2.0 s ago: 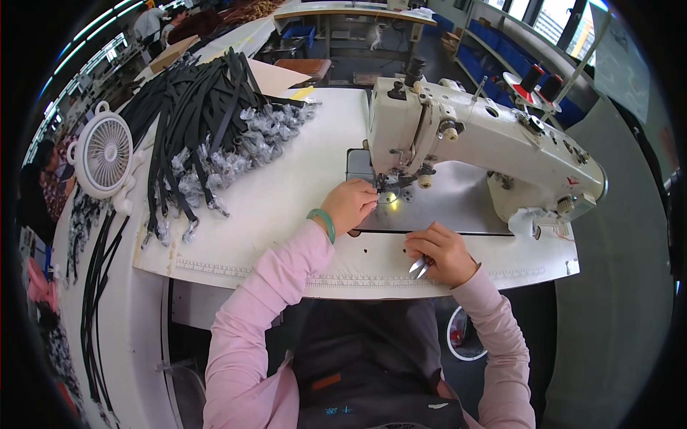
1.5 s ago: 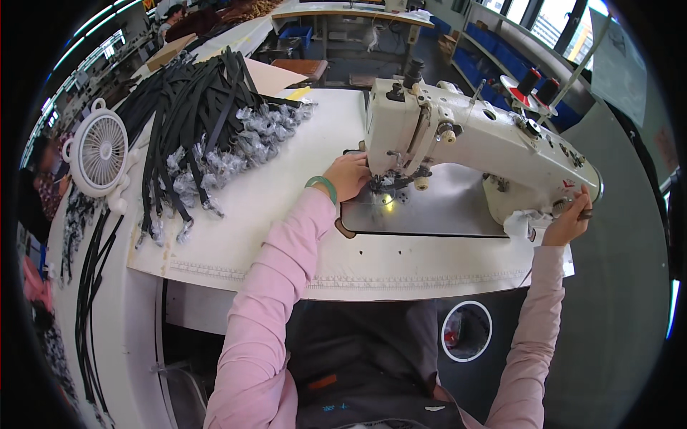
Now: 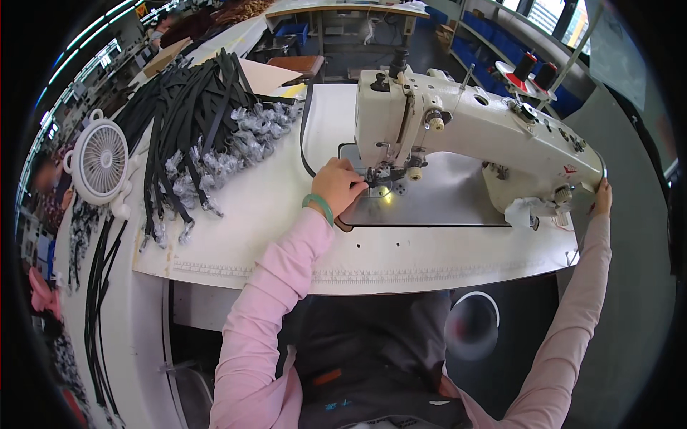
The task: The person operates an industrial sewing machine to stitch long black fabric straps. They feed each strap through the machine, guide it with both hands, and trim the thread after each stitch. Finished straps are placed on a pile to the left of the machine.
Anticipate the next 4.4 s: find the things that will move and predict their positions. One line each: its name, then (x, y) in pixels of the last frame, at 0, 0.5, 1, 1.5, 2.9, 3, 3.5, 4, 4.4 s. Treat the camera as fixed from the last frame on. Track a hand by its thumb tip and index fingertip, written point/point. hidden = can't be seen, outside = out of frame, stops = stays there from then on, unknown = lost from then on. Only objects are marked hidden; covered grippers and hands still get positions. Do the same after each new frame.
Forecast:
black strap with clasps: (303, 131) (305, 130) (311, 128) (316, 149) (336, 223) (336, 227) (334, 298) (384, 285) (385, 268)
metal thread snips: hidden hidden hidden hidden (413, 247) (399, 246) (391, 257) (393, 266) (393, 270)
left hand: (363, 186)/(359, 184) (365, 184)/(361, 180) (367, 181)/(364, 177) (366, 201)/(358, 190) (386, 266)/(379, 258) (384, 268)/(379, 260) (385, 314)/(390, 297) (377, 336)/(370, 329) (376, 302)/(365, 294)
right hand: (604, 176)/(597, 178) (604, 177)/(598, 180) (610, 169)/(608, 169) (601, 181)/(596, 184) (415, 240)/(405, 228) (399, 238)/(386, 226) (389, 251)/(380, 243) (388, 257)/(382, 251) (388, 261)/(382, 255)

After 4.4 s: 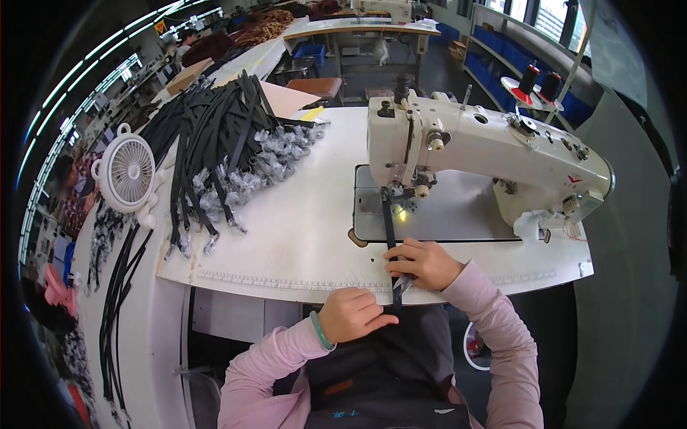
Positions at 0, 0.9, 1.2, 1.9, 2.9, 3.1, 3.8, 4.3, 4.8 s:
black strap with clasps: (396, 281) (392, 222) (391, 216) (384, 204) (387, 218) (387, 220) (387, 213) (386, 204) (386, 200)
metal thread snips: (404, 283) (411, 278) (414, 277) (407, 281) (404, 283) (404, 283) (411, 275) (407, 248) (598, 207)
left hand: (387, 313)/(376, 306) (394, 241)/(394, 216) (393, 240)/(394, 215) (386, 241)/(387, 217) (384, 241)/(383, 217) (383, 242)/(384, 217) (382, 236)/(384, 221) (374, 220)/(383, 215) (386, 224)/(387, 215)
right hand: (399, 275)/(394, 269) (405, 269)/(395, 263) (405, 268)/(396, 262) (400, 272)/(392, 264) (401, 272)/(392, 265) (399, 273)/(393, 265) (413, 267)/(395, 255) (414, 244)/(401, 234) (592, 195)/(592, 185)

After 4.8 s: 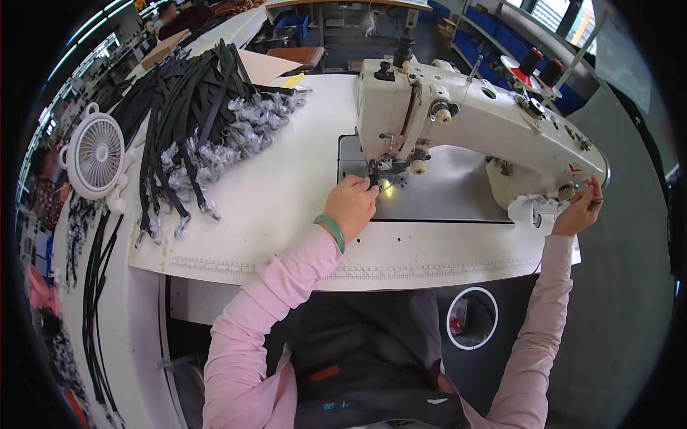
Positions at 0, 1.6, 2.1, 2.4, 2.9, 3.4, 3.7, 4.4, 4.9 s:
right hand: (589, 187)/(590, 177) (605, 184)/(600, 181) (612, 172)/(608, 173) (606, 183)/(601, 181) (604, 174)/(598, 177) (605, 174)/(599, 177) (608, 171)/(603, 176) (608, 166)/(605, 166) (606, 183)/(602, 184)

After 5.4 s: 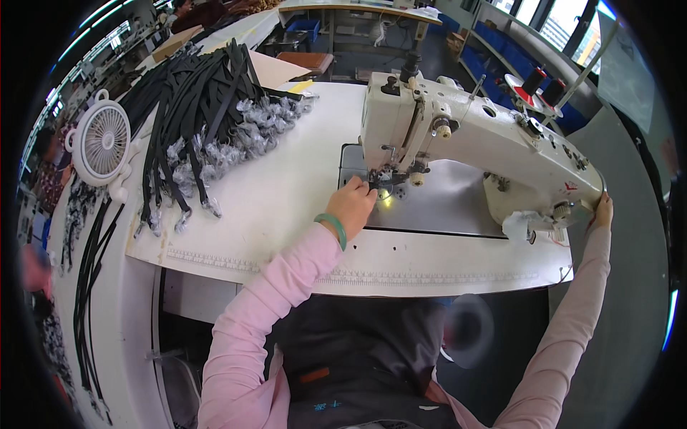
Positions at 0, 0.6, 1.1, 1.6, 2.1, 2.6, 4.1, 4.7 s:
black strap with clasps: (374, 182) (367, 183) (368, 181) (350, 115) (343, 113) (343, 113) hidden hidden
black strap with clasps: (192, 153) (192, 153) (192, 153) (192, 153) (174, 157) (182, 244) (367, 280) (384, 280)
left hand: (360, 201)/(366, 195) (360, 201)/(365, 195) (359, 200)/(362, 194) (338, 167)/(338, 166) (228, 204)/(227, 200) (358, 359)/(366, 353) (358, 210)/(358, 198) (359, 211)/(370, 197)
right hand: (600, 185)/(596, 187) (598, 193)/(590, 193) (591, 204)/(584, 199) (597, 192)/(591, 191) (586, 226)/(582, 220) (377, 328)/(363, 332) (598, 188)/(596, 187) (597, 167)/(596, 171)

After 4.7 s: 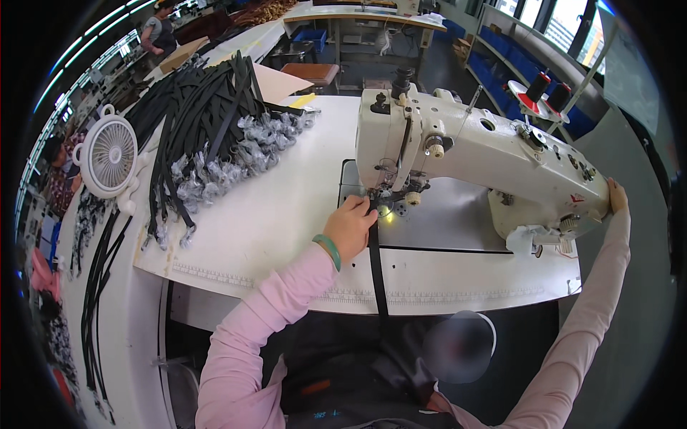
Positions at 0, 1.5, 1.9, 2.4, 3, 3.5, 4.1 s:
right hand: (611, 177)/(610, 180) (602, 224)/(599, 222) (614, 197)/(612, 197) (605, 218)/(600, 214) (613, 178)/(612, 178) (618, 186)/(616, 187) (613, 187)/(609, 185)

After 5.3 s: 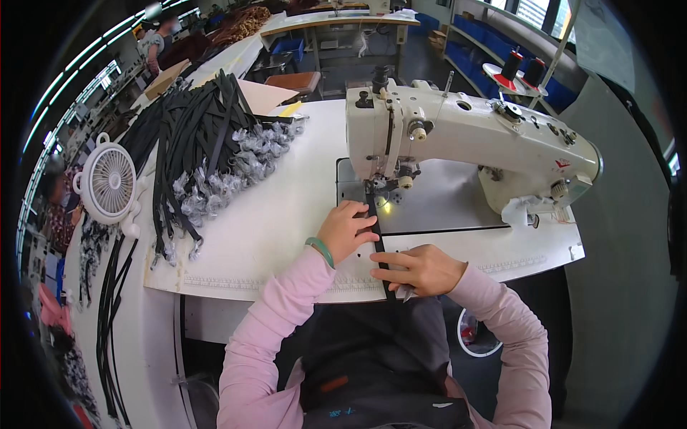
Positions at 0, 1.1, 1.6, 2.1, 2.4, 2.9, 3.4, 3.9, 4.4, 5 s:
black strap with clasps: hidden (366, 108) (324, 134) (319, 144) (325, 146) (291, 128) (99, 206) (102, 309) stops
black strap with clasps: (388, 284) (384, 272) (384, 277) (384, 277) (385, 280) (384, 280) (389, 270) (388, 277) (384, 282) (382, 277)
metal thread snips: (406, 292) (407, 277) (401, 231) (359, 197) (394, 263) (393, 262) (397, 258) (395, 261) (391, 265) (391, 271)
left hand: (372, 238)/(372, 219) (369, 144)/(367, 128) (328, 190)/(327, 177) (335, 224)/(331, 189) (334, 224)/(331, 187) (284, 194)/(276, 166) (63, 349)/(60, 327) (99, 325)/(98, 314) (351, 237)/(356, 226) (366, 231)/(369, 212)
right hand: (400, 282)/(389, 272) (405, 271)/(382, 261) (396, 238)/(400, 225) (369, 209)/(374, 200) (385, 254)/(374, 244) (384, 253)/(376, 246) (389, 251)/(378, 245) (388, 252)/(378, 245) (386, 256)/(377, 249) (389, 264)/(379, 256)

